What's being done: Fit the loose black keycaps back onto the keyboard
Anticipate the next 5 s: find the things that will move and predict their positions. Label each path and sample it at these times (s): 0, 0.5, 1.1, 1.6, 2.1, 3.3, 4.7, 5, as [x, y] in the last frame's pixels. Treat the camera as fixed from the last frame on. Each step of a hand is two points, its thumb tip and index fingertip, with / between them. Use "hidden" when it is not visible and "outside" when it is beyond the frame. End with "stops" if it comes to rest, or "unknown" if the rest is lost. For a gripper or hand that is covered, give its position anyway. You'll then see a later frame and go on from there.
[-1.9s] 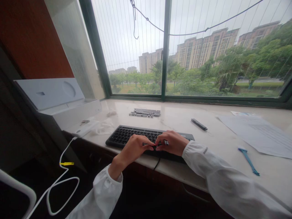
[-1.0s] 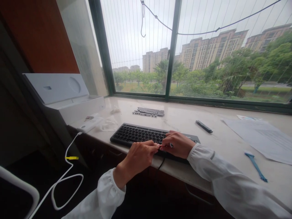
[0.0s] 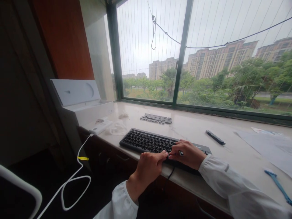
left hand: [163, 158]/[171, 155] [164, 158]/[170, 153] [166, 157]/[170, 155] [164, 156]/[167, 157] [165, 156]/[166, 159] [164, 156]/[167, 161] [164, 123]/[164, 121] [164, 123]/[164, 122]
right hand: [168, 157]/[173, 158] [168, 157]/[172, 158] [168, 154]/[170, 157] [169, 156]/[170, 157] [169, 157]/[170, 157] [169, 156]/[171, 158] [173, 143]/[173, 145] [173, 143]/[173, 146]

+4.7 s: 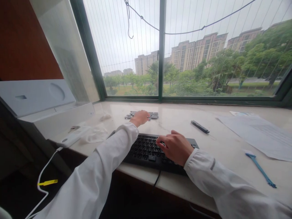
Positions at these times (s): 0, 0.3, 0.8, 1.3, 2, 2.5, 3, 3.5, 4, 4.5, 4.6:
black keycap: hidden hidden [153, 117] [145, 154] [147, 156] [147, 156] [147, 157] [146, 157] stops
left hand: [149, 119]/[150, 118] [150, 120]/[150, 118] [153, 120]/[153, 119] [144, 158]/[146, 154] [145, 158]/[148, 158] [143, 156]/[148, 159] [145, 159]/[148, 156] [131, 137]/[135, 135] [146, 119]/[148, 117] [149, 117]/[150, 116] [151, 119]/[153, 117]
right hand: [158, 142]/[158, 144] [158, 143]/[159, 145] [158, 143]/[159, 144] [157, 145]/[158, 146] [158, 146]/[158, 147] [157, 146]/[158, 147] [157, 146]/[157, 147] [148, 162]/[143, 160] [153, 148]/[156, 152] stops

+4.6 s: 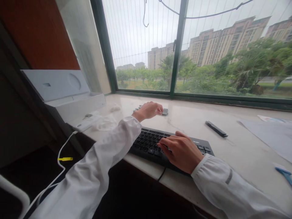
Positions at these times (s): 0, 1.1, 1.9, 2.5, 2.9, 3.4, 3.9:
black keycap: [162, 113] [146, 150] [147, 150] [146, 150] [145, 149] [145, 150] [139, 149]
left hand: [160, 114]/[162, 113] [145, 151]/[147, 149] [146, 152]/[147, 148] [143, 157]/[148, 148] [143, 157]/[149, 152] [143, 151]/[144, 157] [137, 166]/[143, 152]
right hand: [160, 143]/[164, 149] [157, 150]/[159, 153] [154, 157]/[146, 152] [154, 154]/[146, 151] [151, 155]/[143, 152] [150, 156]/[141, 156] [153, 150]/[145, 146]

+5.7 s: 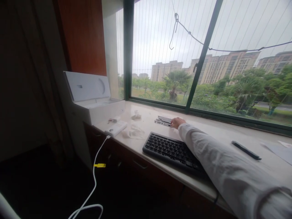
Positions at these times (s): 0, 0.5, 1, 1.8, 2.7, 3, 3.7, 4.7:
long black space bar keycap: [167, 125] [172, 125] [171, 151] [170, 154] [171, 155] [171, 156] [176, 156] [172, 156]
right hand: [171, 125]/[171, 124] [175, 127]/[176, 127] [178, 156]/[176, 157] [176, 158]/[178, 164] [175, 157]/[175, 162] [178, 157]/[177, 164] [182, 162]/[178, 165] [182, 161]/[179, 161]

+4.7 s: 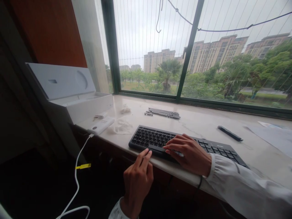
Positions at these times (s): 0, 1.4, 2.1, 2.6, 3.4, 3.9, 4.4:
black keycap: hidden hidden hidden hidden [148, 136] [144, 146] [145, 146]
right hand: [167, 153]/[164, 153] [168, 152]/[166, 154] [154, 116]/[156, 115] [151, 115]/[153, 114] [147, 138]/[148, 136] [146, 146]/[148, 144] [148, 147]/[149, 144]

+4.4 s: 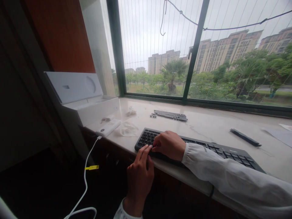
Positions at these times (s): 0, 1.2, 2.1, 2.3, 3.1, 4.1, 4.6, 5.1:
right hand: [154, 150]/[155, 147] [155, 147]/[156, 151] [156, 147]/[156, 151] [157, 149]/[158, 153] [159, 150]/[158, 154] [162, 116]/[162, 116] [154, 117]/[156, 116] [158, 116]/[158, 115]

